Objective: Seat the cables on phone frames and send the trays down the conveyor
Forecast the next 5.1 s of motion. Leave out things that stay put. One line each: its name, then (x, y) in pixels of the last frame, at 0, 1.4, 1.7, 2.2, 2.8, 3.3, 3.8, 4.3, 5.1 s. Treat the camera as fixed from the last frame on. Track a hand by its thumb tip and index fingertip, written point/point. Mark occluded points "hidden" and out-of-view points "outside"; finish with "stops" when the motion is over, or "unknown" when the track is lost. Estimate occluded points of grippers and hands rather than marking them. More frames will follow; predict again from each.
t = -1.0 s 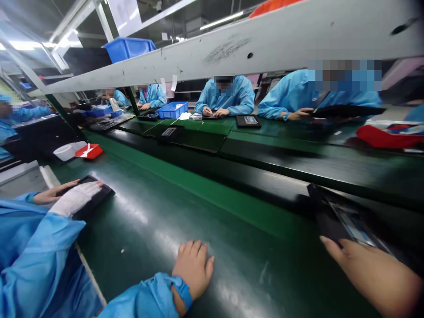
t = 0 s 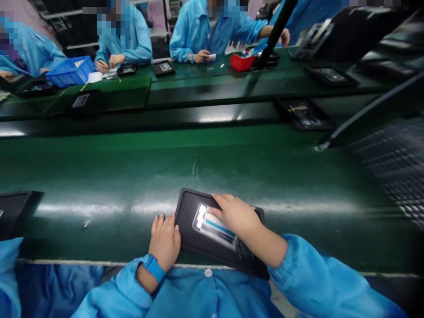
black tray with phone frame: (221, 232) (212, 223) stops
cream pointed pressing tool: hidden (250, 235) (251, 232) hidden hidden (267, 232) (253, 232) (251, 230) (250, 228)
left hand: (175, 227)/(175, 214) (227, 225)/(230, 221) (233, 228)/(233, 228) (231, 226)/(231, 228) (232, 229)/(232, 231) (233, 228)/(233, 230) (233, 230)/(234, 230) (232, 226)/(234, 226) (233, 224)/(234, 225)
right hand: (212, 207)/(213, 196) (241, 227)/(231, 224) (242, 225)/(232, 220) (242, 222)/(234, 216) (242, 221)/(235, 217) (262, 209)/(258, 205) (243, 227)/(233, 222) (242, 222)/(233, 217) (241, 220)/(231, 217)

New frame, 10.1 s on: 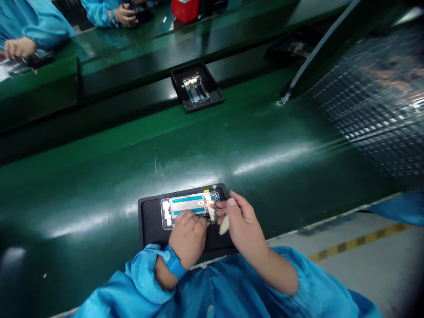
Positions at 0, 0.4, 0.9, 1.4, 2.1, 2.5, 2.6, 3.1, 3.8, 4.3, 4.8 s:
cream pointed pressing tool: (225, 223) (229, 218) (226, 223) (227, 222) (230, 221) (228, 221) (227, 221) (226, 221) (226, 215) (227, 211) (227, 210)
left hand: (207, 223)/(209, 222) (206, 223)/(208, 222) (206, 223)/(209, 225) (208, 226)/(211, 224) (206, 224)/(209, 223) (205, 224)/(208, 222) (206, 224)/(208, 221) (206, 224)/(208, 221) (206, 224)/(209, 220) (201, 206)/(203, 198) (204, 201)/(204, 203)
right hand: (228, 199)/(225, 194) (239, 201)/(236, 194) (216, 220)/(208, 214) unknown

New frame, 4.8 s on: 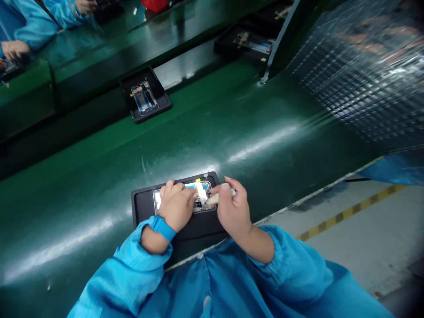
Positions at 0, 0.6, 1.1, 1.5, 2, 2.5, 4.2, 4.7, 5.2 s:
black tray with phone frame: (178, 210) (179, 210) (178, 209) (178, 209) (178, 209) (178, 210) (71, 218) outside outside
black tray with phone frame: (145, 95) (145, 95) (145, 95) (145, 95) (145, 95) (145, 95) (145, 95) (93, 128) (123, 247)
cream pointed pressing tool: (215, 199) (207, 189) (202, 191) (201, 189) (201, 189) (199, 188) hidden hidden hidden
left hand: (194, 194)/(195, 195) (192, 196)/(196, 191) (191, 198)/(196, 190) (189, 198)/(196, 190) (189, 198)/(196, 191) (189, 194)/(194, 192) (74, 254)/(70, 254) (89, 246)/(95, 240) (131, 236)/(130, 225)
right hand: (221, 186)/(221, 180) (211, 178)/(213, 171) (206, 183)/(207, 174) (204, 184)/(204, 177) (204, 183)/(202, 176) (199, 180)/(197, 176) (141, 137)/(152, 130) (142, 137)/(149, 133) (143, 270)/(136, 264)

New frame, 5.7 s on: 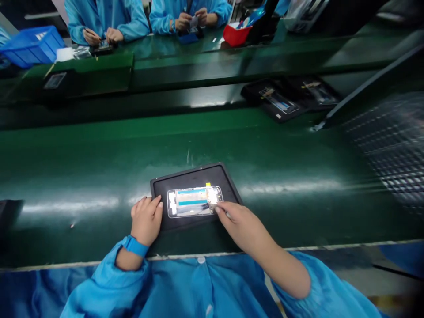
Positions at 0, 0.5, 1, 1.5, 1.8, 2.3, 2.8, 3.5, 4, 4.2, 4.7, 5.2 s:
cream pointed pressing tool: (227, 213) (223, 205) (226, 211) (227, 208) (232, 211) (228, 211) (228, 212) (229, 206) (226, 205) (225, 204) (219, 192) (218, 189)
left hand: (159, 205)/(160, 198) (194, 218)/(194, 215) (191, 220)/(193, 219) (206, 216)/(209, 217) (207, 215)/(209, 217) (206, 215)/(209, 216) (207, 216)/(209, 215) (208, 214)/(209, 217) (206, 198)/(207, 191) (203, 197)/(204, 198) (203, 197)/(205, 194) (202, 198)/(204, 194)
right hand: (219, 209)/(213, 205) (216, 202)/(211, 197) (216, 209)/(208, 206) (216, 208)/(211, 206) (231, 190)/(226, 187) (236, 204)/(234, 195) (221, 205)/(214, 205) (239, 193)/(234, 191) (237, 193)/(232, 189) (234, 191)/(229, 188) (226, 180)/(222, 177) (218, 183)/(212, 180)

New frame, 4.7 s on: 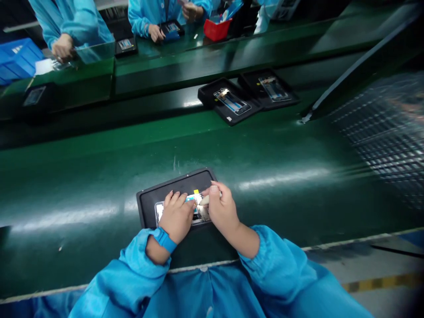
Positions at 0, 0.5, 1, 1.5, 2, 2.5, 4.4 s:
black tray with phone frame: (180, 201) (180, 201) (179, 202) (182, 211) (137, 191) (91, 176) (91, 176)
black tray with phone frame: (229, 101) (229, 101) (229, 101) (229, 101) (229, 101) (229, 101) (160, 221)
cream pointed pressing tool: (206, 200) (203, 199) (204, 196) (202, 195) (218, 186) (207, 158) hidden
left hand: (192, 206)/(194, 202) (191, 207)/(194, 201) (190, 203)/(194, 198) (166, 197)/(164, 185) (102, 200)/(109, 203) (128, 198)/(115, 195) (131, 200)/(126, 194)
right hand: (212, 187)/(209, 184) (202, 193)/(198, 188) (209, 178)/(204, 186) (209, 176)/(206, 179) (222, 168)/(222, 170) (208, 139)/(209, 143) unknown

